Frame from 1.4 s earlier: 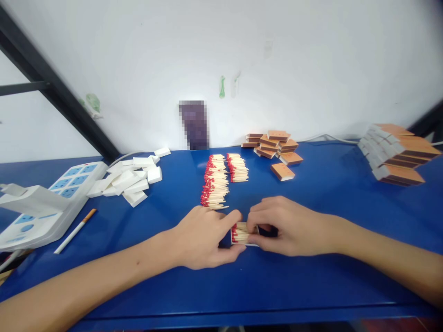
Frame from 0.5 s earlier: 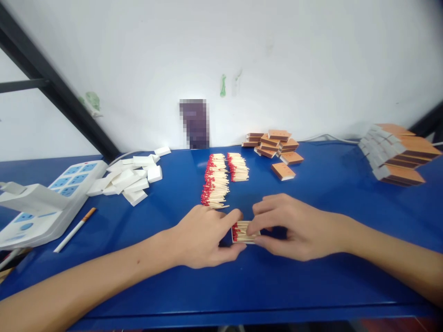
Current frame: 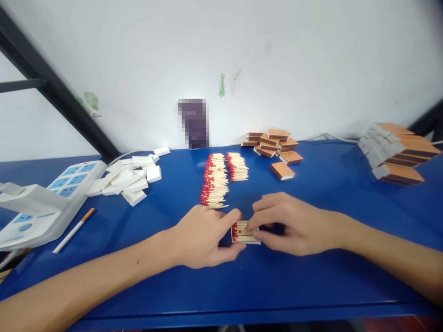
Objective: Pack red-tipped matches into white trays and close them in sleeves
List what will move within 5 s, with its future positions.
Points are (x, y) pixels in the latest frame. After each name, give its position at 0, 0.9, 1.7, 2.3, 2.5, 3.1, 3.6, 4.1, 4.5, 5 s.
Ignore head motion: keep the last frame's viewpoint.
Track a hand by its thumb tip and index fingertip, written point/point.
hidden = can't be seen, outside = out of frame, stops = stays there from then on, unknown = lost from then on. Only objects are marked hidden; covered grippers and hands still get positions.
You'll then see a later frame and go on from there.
right hand: (258, 236)/(253, 241) (251, 222)/(259, 227) (247, 231)/(260, 231) (247, 228)/(256, 230) (253, 225)/(253, 232) (254, 195)/(243, 182) (254, 192)/(242, 180) (254, 194)/(243, 183) stops

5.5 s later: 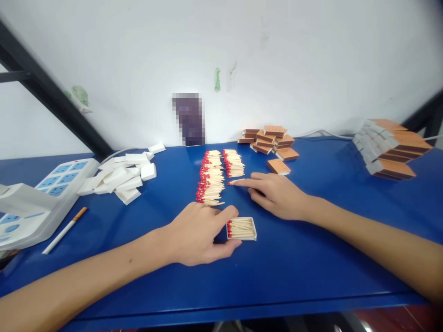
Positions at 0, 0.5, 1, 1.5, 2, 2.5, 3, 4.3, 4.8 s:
right hand: (251, 192)/(234, 183) (250, 193)/(233, 184) (250, 192)/(232, 183) (250, 192)/(233, 183) (251, 191)/(235, 182) (247, 192)/(238, 177) (244, 194)/(238, 181) (244, 194)/(238, 180) (245, 188)/(244, 191)

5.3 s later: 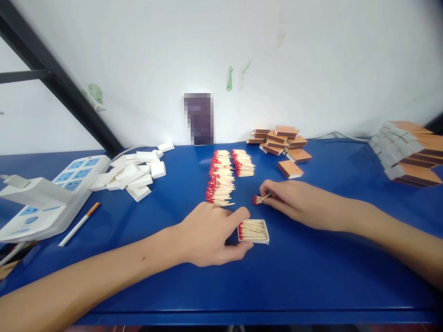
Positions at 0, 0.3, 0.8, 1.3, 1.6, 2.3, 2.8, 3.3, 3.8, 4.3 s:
small bunch of red-tipped matches: (262, 198) (262, 200) (262, 200) (260, 198) (260, 199) (262, 205) (253, 225) (259, 205) stops
right hand: (265, 199)/(271, 205) (265, 202)/(273, 204) (265, 200)/(268, 204) (264, 198)/(259, 202) (265, 201)/(261, 205) (268, 208)/(263, 210) (255, 230)/(253, 235) (264, 209)/(271, 209) (259, 212)/(248, 207) (262, 211)/(268, 215)

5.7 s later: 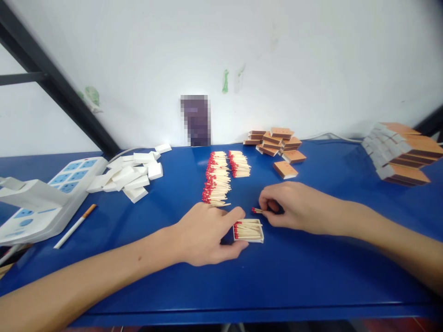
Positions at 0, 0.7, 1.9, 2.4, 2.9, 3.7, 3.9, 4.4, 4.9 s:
white tray filled with matches: (248, 231) (249, 231) (248, 230) (245, 228) (242, 232) (238, 221) (237, 218) (234, 211) hidden
orange matchbox sleeve: (285, 170) (285, 170) (274, 194) (269, 225) (246, 230) (246, 230) (246, 230) (244, 208) (271, 159)
small bunch of red-tipped matches: (260, 211) (247, 224) hidden hidden hidden hidden hidden hidden hidden
left hand: (244, 244)/(239, 222) (245, 243)/(238, 224) (244, 243)/(237, 222) (245, 244)/(234, 226) (252, 255)/(245, 219) (250, 263)/(242, 225) (249, 259)/(241, 225) (208, 198)/(209, 180) (180, 166)/(171, 163)
right hand: (269, 213)/(273, 216) (256, 225)/(262, 228) (276, 200)/(271, 195) (281, 238)/(269, 223) (256, 241)/(258, 225) (254, 242)/(258, 233) (252, 241)/(259, 230) (254, 216)/(247, 200) (272, 169)/(257, 157)

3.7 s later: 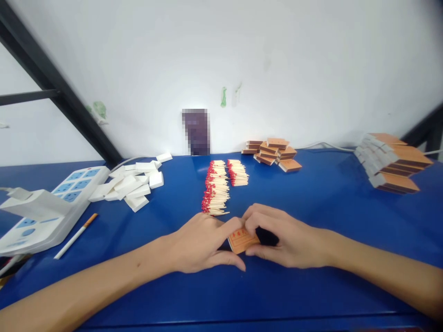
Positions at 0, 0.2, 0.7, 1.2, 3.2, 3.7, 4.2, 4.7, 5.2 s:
white tray filled with matches: (236, 230) (235, 227) (233, 220) hidden hidden hidden hidden hidden hidden
orange matchbox sleeve: (244, 240) (244, 239) (241, 218) (267, 170) (404, 174) (411, 175) hidden hidden hidden
left hand: (249, 273)/(241, 234) (248, 269)/(240, 234) (207, 207)/(208, 190) (180, 175)/(172, 172) (245, 317)/(244, 316) unknown
right hand: (253, 252)/(256, 242) (250, 250)/(257, 240) (251, 225)/(245, 209) (269, 179)/(254, 167) (398, 184)/(396, 175) (303, 196)/(294, 195) (255, 195)/(256, 196) (254, 195)/(255, 196) (257, 200)/(257, 202)

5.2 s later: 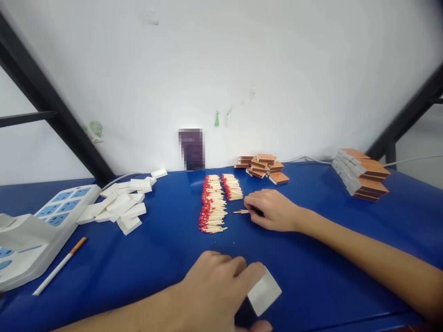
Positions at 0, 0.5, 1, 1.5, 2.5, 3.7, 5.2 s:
empty white tray: (263, 290) (261, 281) stops
left hand: (268, 328)/(260, 274) (248, 286)/(245, 292) (243, 271)/(239, 279) (242, 270)/(239, 278) (242, 268)/(238, 275) (242, 268)/(239, 276) (244, 271)/(239, 278)
right hand: (252, 212)/(252, 214) (250, 212)/(231, 208) (250, 214)/(242, 213) (247, 211)/(251, 213) (243, 211)/(233, 199) (243, 212)/(235, 207) (246, 214)/(243, 214)

